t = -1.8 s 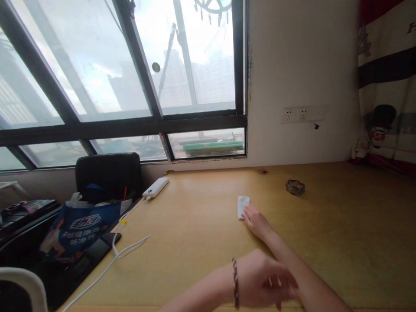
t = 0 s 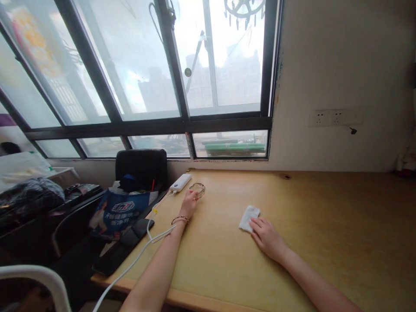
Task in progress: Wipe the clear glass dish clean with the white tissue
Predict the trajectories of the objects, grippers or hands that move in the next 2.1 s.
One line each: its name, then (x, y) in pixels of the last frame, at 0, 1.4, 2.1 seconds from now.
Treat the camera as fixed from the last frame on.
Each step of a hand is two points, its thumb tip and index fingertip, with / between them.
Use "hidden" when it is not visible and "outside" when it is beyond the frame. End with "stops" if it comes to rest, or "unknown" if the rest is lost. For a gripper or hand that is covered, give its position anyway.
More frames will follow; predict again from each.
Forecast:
white tissue: (249, 218) (251, 218) (223, 224)
left hand: (197, 198)/(200, 194) (231, 217)/(235, 209) (227, 241)/(226, 230)
right hand: (253, 233)/(248, 225) (253, 232)/(247, 226) (251, 241)/(241, 236)

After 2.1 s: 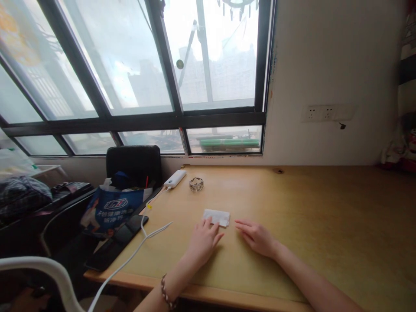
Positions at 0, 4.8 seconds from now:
white tissue: (216, 218) (186, 200)
right hand: (243, 233)/(234, 228) (232, 253)/(239, 258)

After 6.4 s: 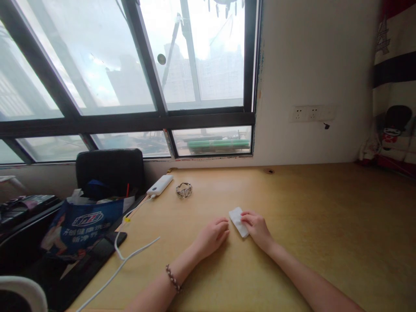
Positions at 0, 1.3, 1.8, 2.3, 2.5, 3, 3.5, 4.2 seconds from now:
white tissue: (239, 221) (240, 221) (240, 214) (245, 215) (243, 216) (244, 213) (245, 207) (247, 223)
clear glass dish: (184, 190) (184, 190) (184, 190) (182, 191) (182, 191) (188, 192) (228, 204) (242, 217)
left hand: (229, 232)/(233, 230) (241, 220)/(244, 218) (230, 212)/(232, 211) (189, 198)/(187, 191) (186, 199)/(184, 190) (193, 197)/(193, 194) (229, 218)/(234, 213) (242, 231)/(240, 207)
right hand: (244, 220)/(239, 223) (244, 216)/(244, 220) (246, 213)/(243, 212) (250, 210)/(250, 211) (248, 212)/(247, 214) (253, 207)/(251, 212) (252, 214)/(245, 204) (244, 215)/(242, 225)

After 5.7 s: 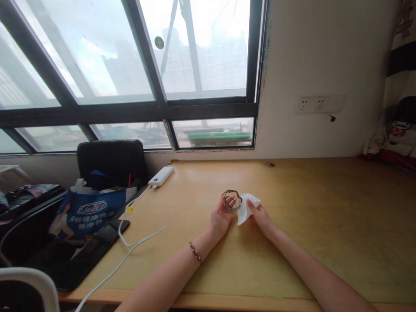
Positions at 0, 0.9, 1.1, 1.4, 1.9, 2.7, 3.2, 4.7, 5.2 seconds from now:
white tissue: (247, 208) (252, 208) (248, 212) (248, 215) (247, 213) (248, 214) (247, 215) (244, 218) (249, 217)
clear glass dish: (231, 201) (241, 209) (242, 210) (243, 211) (243, 208) (245, 212) (242, 207) (238, 215) (245, 209)
left hand: (223, 197)/(230, 196) (232, 201)/(241, 200) (235, 203)/(245, 204) (239, 207)/(248, 206) (241, 210)/(246, 204) (236, 203)/(247, 209) (233, 202)/(242, 202) (231, 201)/(239, 216) (245, 215)/(248, 218)
right hand: (248, 201)/(244, 204) (248, 206)/(250, 216) (243, 210)/(243, 213) (247, 205)/(244, 216) (245, 207)/(247, 219) (246, 206)/(246, 214) (245, 209)/(246, 215) (244, 214)/(244, 217) (249, 204)/(247, 218)

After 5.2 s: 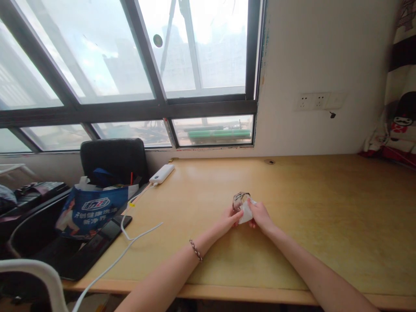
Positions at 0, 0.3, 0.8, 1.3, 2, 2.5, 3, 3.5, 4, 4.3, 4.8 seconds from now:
white tissue: (246, 212) (245, 214) (244, 211) (248, 209) (247, 206) (248, 206) (246, 216) (244, 213) (247, 207) (250, 205) (248, 203)
clear glass dish: (242, 204) (242, 204) (240, 205) (243, 202) (241, 204) (242, 206) (240, 207) (238, 219) (242, 207) stops
left hand: (243, 211)/(245, 214) (242, 209)/(246, 211) (229, 198)/(240, 211) (240, 206)/(245, 210) (231, 199)/(241, 204) (232, 199)/(242, 206) (239, 206)/(243, 203) (236, 205)/(244, 216) (244, 213)/(244, 202) (243, 212)/(244, 203) (243, 212)/(239, 207)
right hand: (247, 200)/(245, 214) (241, 208)/(241, 214) (245, 208)/(244, 209) (248, 205)/(249, 209) (248, 204)/(249, 195) (249, 205)/(247, 201) (247, 206)/(245, 205) (246, 210)/(242, 198) (247, 202)/(245, 204) (252, 203)/(249, 201) (249, 200)/(244, 200)

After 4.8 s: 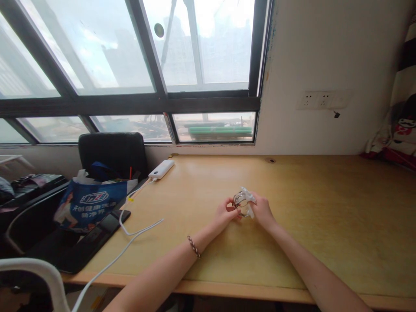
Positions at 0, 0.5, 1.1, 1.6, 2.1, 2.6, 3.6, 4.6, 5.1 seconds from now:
white tissue: (248, 201) (243, 202) (249, 204) (254, 196) (238, 199) (238, 203) (239, 207) (240, 198) (243, 201)
clear glass dish: (242, 204) (242, 208) (240, 202) (236, 197) (234, 197) (236, 198) (238, 203) (236, 198) (245, 190)
left hand: (243, 210)/(239, 205) (245, 213)/(242, 202) (241, 207)/(241, 201) (234, 201)/(235, 193) (233, 199)/(234, 193) (235, 200)/(235, 193) (233, 198)/(236, 200) (237, 203)/(232, 190) (235, 201)/(232, 189)
right hand: (249, 198)/(245, 198) (252, 204)/(247, 200) (245, 202)/(242, 205) (256, 196)/(255, 190) (247, 209)/(237, 193) (243, 203)/(241, 203) (238, 210)/(235, 217) (237, 208)/(233, 207) (252, 194)/(251, 191)

